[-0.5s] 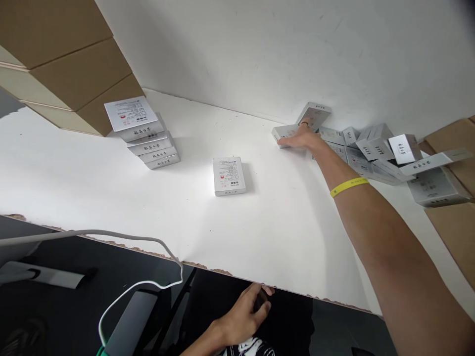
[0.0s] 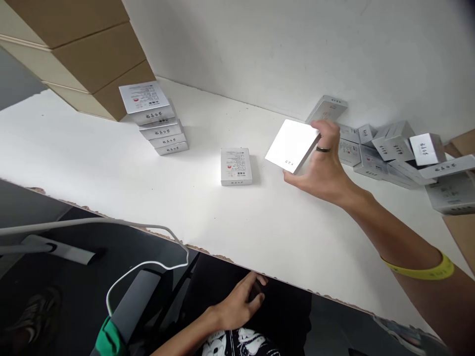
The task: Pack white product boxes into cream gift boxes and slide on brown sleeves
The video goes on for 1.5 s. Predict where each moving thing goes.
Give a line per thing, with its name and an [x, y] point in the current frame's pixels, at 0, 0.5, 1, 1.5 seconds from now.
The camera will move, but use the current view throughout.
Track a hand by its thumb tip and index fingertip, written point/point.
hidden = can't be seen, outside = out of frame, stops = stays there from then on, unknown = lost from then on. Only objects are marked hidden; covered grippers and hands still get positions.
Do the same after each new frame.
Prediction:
white product box: [292, 145] [237, 160] stops
white product box: [327, 112] [327, 112] [327, 112] [319, 118]
left hand: [263, 297]/[266, 286] [261, 299]/[262, 285] [316, 350]/[325, 352] [351, 230]/[351, 221]
right hand: [286, 173]/[306, 128] [243, 179]/[205, 134] [291, 120]/[306, 98] [322, 122]/[326, 109]

